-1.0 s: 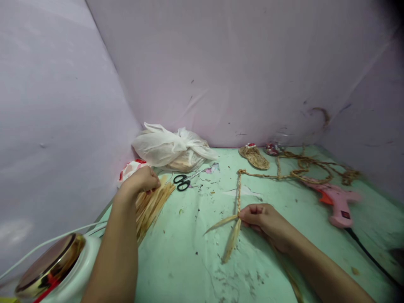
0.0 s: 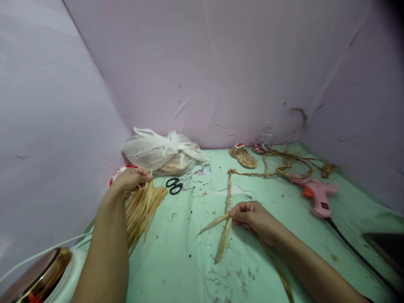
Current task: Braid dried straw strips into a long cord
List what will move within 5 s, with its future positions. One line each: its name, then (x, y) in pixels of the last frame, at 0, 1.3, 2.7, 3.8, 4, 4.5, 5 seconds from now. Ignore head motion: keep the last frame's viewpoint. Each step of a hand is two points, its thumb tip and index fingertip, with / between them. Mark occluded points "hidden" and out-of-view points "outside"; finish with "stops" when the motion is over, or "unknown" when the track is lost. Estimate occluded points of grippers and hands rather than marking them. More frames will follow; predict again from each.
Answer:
dried straw strip: (142, 212) (209, 247) (212, 231) (209, 251) (233, 258) (238, 260) (273, 257)
left hand: (154, 180)/(147, 181) (226, 213)/(227, 207) (226, 213)/(226, 219) (226, 215)/(226, 218) (229, 218)/(232, 220) (234, 215)/(233, 211) (234, 218)/(231, 217)

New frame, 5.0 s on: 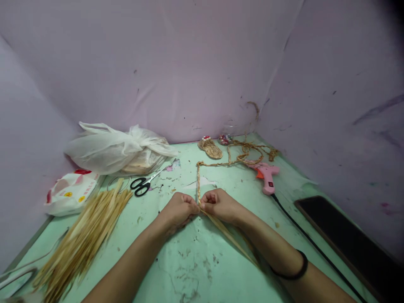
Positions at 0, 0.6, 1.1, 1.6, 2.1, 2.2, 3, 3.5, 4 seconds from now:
dried straw strip: (232, 241) (225, 264) (218, 265) (226, 261) (223, 260) (217, 257) (236, 255) hidden hidden
left hand: (199, 211)/(196, 211) (199, 213)/(192, 212) (198, 214)/(196, 213) (198, 212)/(196, 213) (195, 214)/(196, 218) (193, 213)/(194, 219) (205, 211)/(204, 218) (198, 216)/(193, 220) (198, 217)/(193, 218)
right hand: (202, 209)/(204, 211) (205, 216)/(205, 222) (203, 222)/(200, 228) (198, 213)/(197, 208) (202, 213)/(203, 218) (202, 212)/(202, 216) (200, 211)/(202, 214) (206, 213)/(206, 218) (203, 232)/(199, 231)

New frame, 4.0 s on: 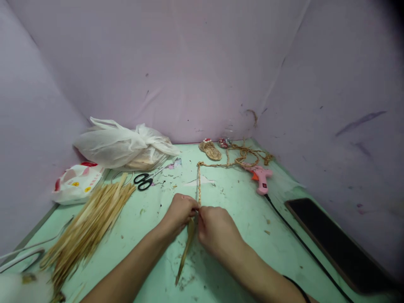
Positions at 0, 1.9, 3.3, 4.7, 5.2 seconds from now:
left hand: (198, 210)/(193, 210) (204, 221)/(203, 224) (201, 212)/(200, 214) (198, 217)/(197, 223) (205, 233)/(207, 225)
right hand: (202, 224)/(197, 223) (200, 210)/(202, 209) (210, 194)/(209, 199) (206, 214)/(206, 217) (204, 214)/(204, 212)

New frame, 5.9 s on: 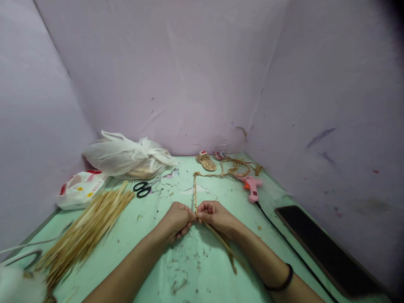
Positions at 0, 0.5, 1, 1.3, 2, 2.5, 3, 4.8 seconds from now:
left hand: (195, 219)/(194, 221) (195, 222)/(191, 223) (195, 219)/(193, 221) (196, 223)/(194, 222) (193, 221)/(190, 225) (199, 229)/(197, 236) (196, 222)/(193, 224) (200, 225)/(200, 221)
right hand: (198, 217)/(199, 215) (203, 218)/(205, 222) (200, 229)/(197, 235) (197, 228)/(197, 233) (200, 222)/(199, 222) (197, 221)/(198, 220) (197, 220)/(198, 220) (149, 189)/(154, 193)

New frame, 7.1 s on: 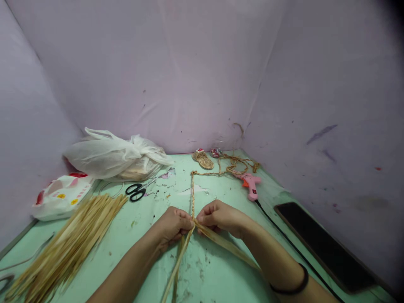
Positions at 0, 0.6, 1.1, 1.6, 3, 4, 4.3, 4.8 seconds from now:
dried straw strip: (229, 246) (232, 259) (226, 262) (222, 265) (223, 238) (176, 277) (180, 278) (174, 279)
left hand: (194, 225)/(192, 228) (193, 226)/(189, 229) (187, 230)/(187, 236) (204, 254)/(206, 251) (192, 225)/(189, 231) (198, 222)/(193, 232) (195, 223)/(192, 235) (189, 226)/(186, 230)
right hand: (199, 222)/(200, 228) (200, 228)/(198, 227) (197, 229)/(198, 229) (196, 232)/(195, 230) (197, 223)/(196, 225) (188, 223)/(196, 221) (195, 225)/(198, 226) (196, 228)/(196, 226)

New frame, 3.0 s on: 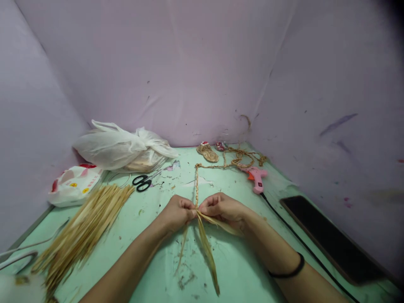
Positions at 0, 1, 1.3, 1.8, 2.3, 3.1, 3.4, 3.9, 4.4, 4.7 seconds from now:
braided straw cord: (196, 189) (197, 189) (198, 189) (196, 190) (196, 190) (202, 194) stops
dried straw strip: (227, 227) (181, 260) (186, 261) (180, 262) (183, 268) (177, 271) (175, 273) (176, 268) (177, 265) (181, 268)
left hand: (197, 214)/(194, 220) (203, 211)/(198, 221) (200, 213)/(197, 223) (194, 215)/(191, 219) (190, 216)/(187, 223) (212, 236)/(213, 236) (208, 216)/(209, 223) (206, 219)/(202, 225) (206, 223)/(206, 225) (208, 222)/(202, 225)
right hand: (202, 213)/(201, 214) (194, 212)/(200, 211) (199, 215)/(203, 216) (201, 217)/(201, 215) (200, 218)/(200, 218) (207, 220)/(210, 220) (208, 218)/(209, 219) (214, 217)/(212, 221) (210, 237)/(205, 234) (215, 209)/(216, 221)

